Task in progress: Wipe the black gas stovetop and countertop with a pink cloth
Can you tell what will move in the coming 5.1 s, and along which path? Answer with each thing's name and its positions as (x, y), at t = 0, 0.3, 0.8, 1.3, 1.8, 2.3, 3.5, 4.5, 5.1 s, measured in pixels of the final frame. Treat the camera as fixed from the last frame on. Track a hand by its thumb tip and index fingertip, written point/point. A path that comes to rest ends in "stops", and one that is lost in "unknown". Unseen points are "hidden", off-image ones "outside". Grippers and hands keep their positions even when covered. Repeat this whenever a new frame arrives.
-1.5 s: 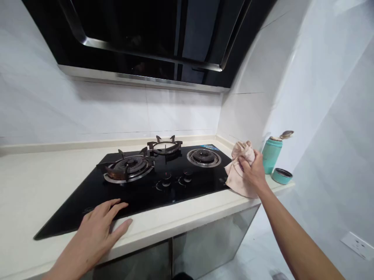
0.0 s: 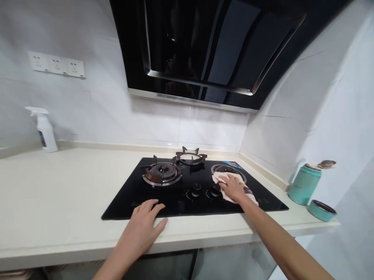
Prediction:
pink cloth with purple stripe: (233, 187) (239, 198) (290, 277) (237, 247) (193, 223) (219, 227) (180, 209) (117, 238) (169, 224)
left hand: (162, 217)/(163, 207) (162, 216)/(163, 206) (162, 217)/(163, 206) (162, 217)/(163, 207) (164, 216)/(163, 208) (162, 217)/(161, 208) (157, 209)/(149, 193) (122, 231)/(124, 208) (187, 231)/(177, 202)
right hand: (222, 182)/(221, 176) (231, 197)/(223, 191) (301, 268)/(290, 260) unknown

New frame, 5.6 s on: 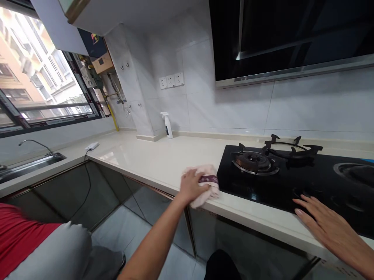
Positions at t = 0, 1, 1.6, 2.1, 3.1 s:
pink cloth with purple stripe: (202, 184) (196, 191) (298, 218) (191, 185) (350, 235)
left hand: (208, 185)/(205, 173) (205, 195)/(197, 185) (315, 254)/(314, 223) (189, 193)/(192, 181) (366, 272)/outside
right hand: (296, 217)/(292, 202) (293, 208)/(287, 198) (332, 198)/(316, 200) outside outside

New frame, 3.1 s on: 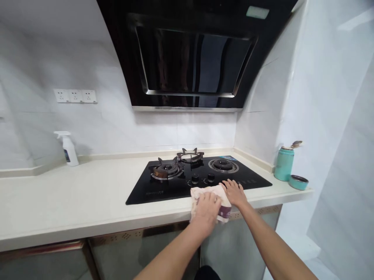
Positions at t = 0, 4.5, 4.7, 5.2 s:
pink cloth with purple stripe: (211, 202) (175, 193) (165, 195) (138, 210)
left hand: (217, 220)/(218, 200) (130, 246)/(127, 260) (153, 204)/(158, 201) (150, 214)/(150, 197)
right hand: (222, 186)/(222, 181) (176, 191)/(175, 184) (168, 201)/(169, 192) (147, 218)/(142, 206)

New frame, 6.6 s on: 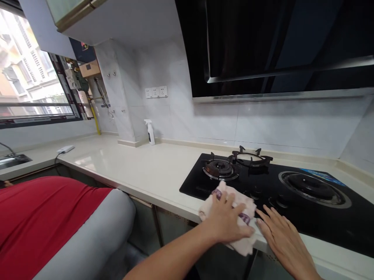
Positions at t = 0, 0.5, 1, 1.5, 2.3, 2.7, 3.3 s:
pink cloth with purple stripe: (230, 215) (206, 202) (169, 189) (238, 215) (164, 187) (189, 205) (275, 225)
left hand: (256, 236)/(246, 206) (218, 205)/(217, 192) (183, 186)/(180, 179) (265, 235)/(257, 210) (175, 184)/(172, 179) (202, 212)/(196, 200) outside/(304, 247)
right hand: (261, 228)/(257, 212) (257, 220)/(258, 208) (254, 218)/(254, 206) (263, 222)/(257, 207) (258, 221)/(257, 207) (262, 218)/(263, 204) (279, 237)/(273, 219)

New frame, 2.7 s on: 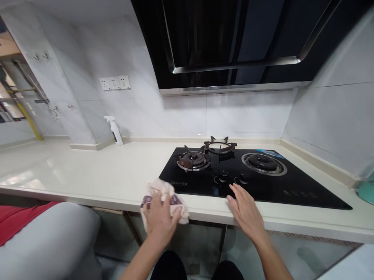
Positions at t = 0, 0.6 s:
pink cloth with purple stripe: (163, 204) (238, 203)
left hand: (177, 208)/(170, 197) (256, 246)/(257, 214)
right hand: (228, 199)/(229, 186) (241, 212)/(236, 197)

